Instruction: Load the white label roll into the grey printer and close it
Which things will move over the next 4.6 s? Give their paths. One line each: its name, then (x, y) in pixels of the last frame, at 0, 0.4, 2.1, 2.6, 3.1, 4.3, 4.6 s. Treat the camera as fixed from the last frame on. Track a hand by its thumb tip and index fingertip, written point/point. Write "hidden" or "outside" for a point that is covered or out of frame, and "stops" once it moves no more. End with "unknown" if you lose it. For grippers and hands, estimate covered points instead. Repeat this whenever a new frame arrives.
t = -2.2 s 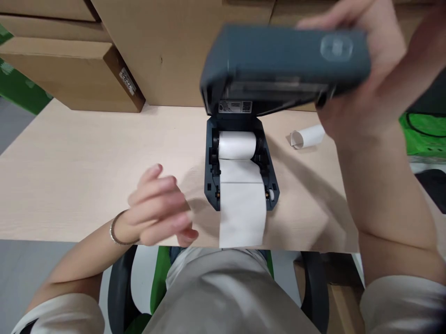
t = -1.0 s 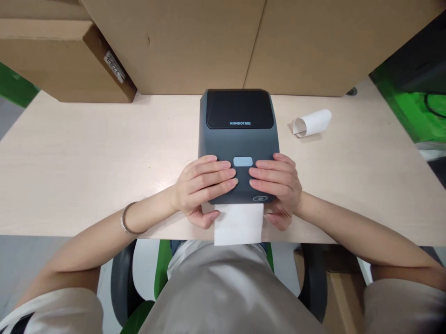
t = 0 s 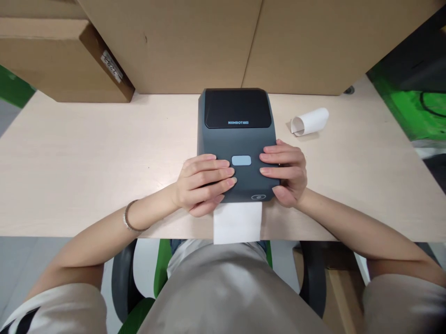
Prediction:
grey printer's hinged lid: (238, 143) (238, 143) (272, 31) (254, 26) (235, 21) stops
large white label roll: (231, 135) (231, 135) (231, 135) (231, 135) (231, 135) (235, 130) (305, 79)
left hand: (218, 196)/(237, 188) (224, 204)/(247, 176) outside unknown
right hand: (276, 189)/(258, 174) (261, 199)/(256, 159) (281, 214)/(274, 185) (260, 207)/(244, 194) (260, 209)/(243, 196) (239, 150)/(233, 116) (289, 116)/(305, 72)

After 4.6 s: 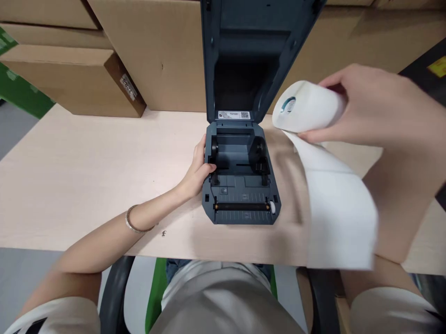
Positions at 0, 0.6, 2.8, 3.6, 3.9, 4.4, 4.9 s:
large white label roll: (308, 107) (272, 131) (273, 136) stops
left hand: (214, 166)/(209, 131) (211, 168)/(209, 131) (215, 157)/(213, 129) (215, 165)/(210, 132) (215, 166)/(211, 132) (220, 165)/(210, 132) (237, 247)/(255, 201)
right hand: (293, 138)/(308, 100) (269, 145)/(265, 127) (245, 178)/(224, 122) (246, 221)/(247, 215) (267, 226)/(237, 217) (264, 254)/(235, 222) (275, 188)/(260, 192)

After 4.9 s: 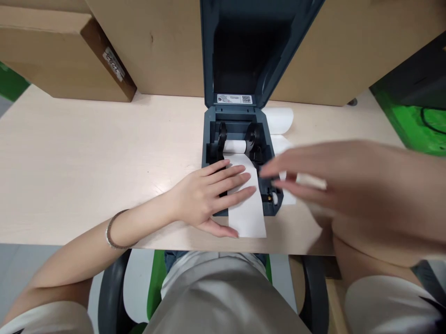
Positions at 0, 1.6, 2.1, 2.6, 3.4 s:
grey printer's hinged lid: (249, 46) hidden (286, 79) (246, 156) (247, 155)
left hand: (237, 239)/(256, 192) (235, 214)/(248, 204) (227, 218)/(230, 229) unknown

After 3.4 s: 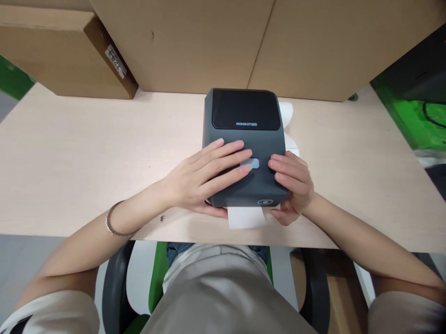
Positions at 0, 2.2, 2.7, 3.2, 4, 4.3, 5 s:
grey printer's hinged lid: (245, 145) (250, 30) stops
large white label roll: (286, 113) (286, 113) (286, 113) (286, 113) (286, 113) (276, 115) (300, 108)
small white label roll: (235, 141) (235, 141) (240, 133) (327, 92) (319, 139) stops
left hand: (233, 218)/(255, 173) (223, 132)/(190, 88) (213, 147)/(204, 111) (213, 148)/(205, 113) (214, 147)/(205, 113) (213, 147)/(204, 112) (214, 146)/(205, 106)
right hand: (270, 212)/(277, 179) (273, 156)/(263, 156) (228, 123)/(230, 134) (304, 109)/(315, 94) (306, 109)/(310, 97) (262, 135)/(264, 111) (288, 151)/(301, 85)

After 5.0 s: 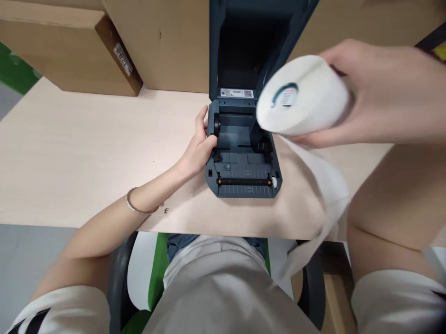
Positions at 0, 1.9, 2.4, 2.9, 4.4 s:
grey printer's hinged lid: (252, 42) (252, 42) (252, 89) (252, 131) (248, 140)
large white label roll: (304, 96) (240, 131) stops
left hand: (217, 142)/(209, 104) (217, 138)/(207, 110) (179, 118)/(179, 92) (204, 187)/(225, 132) (230, 190)/(241, 167)
right hand: (288, 145)/(301, 83) (327, 29)/(300, 24) unknown

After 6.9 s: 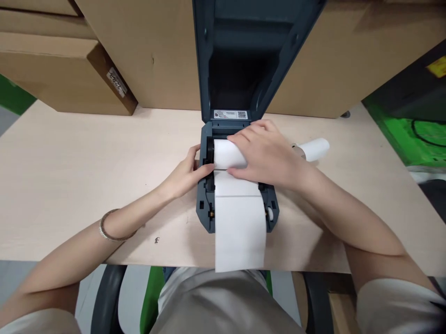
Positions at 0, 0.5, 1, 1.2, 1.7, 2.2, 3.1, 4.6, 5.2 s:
large white label roll: (230, 154) hidden (275, 124) (271, 129) (272, 134) stops
small white label roll: (312, 150) (312, 150) (312, 150) (312, 150) (312, 150) (333, 120) (230, 161) stops
right hand: (230, 164)/(231, 142) (262, 158)/(269, 110) (269, 138)/(276, 113) (263, 144)/(263, 121) (312, 147)/(301, 136) (326, 131)/(322, 118) (233, 168)/(253, 175) (224, 243)/(205, 230) (232, 229)/(235, 227)

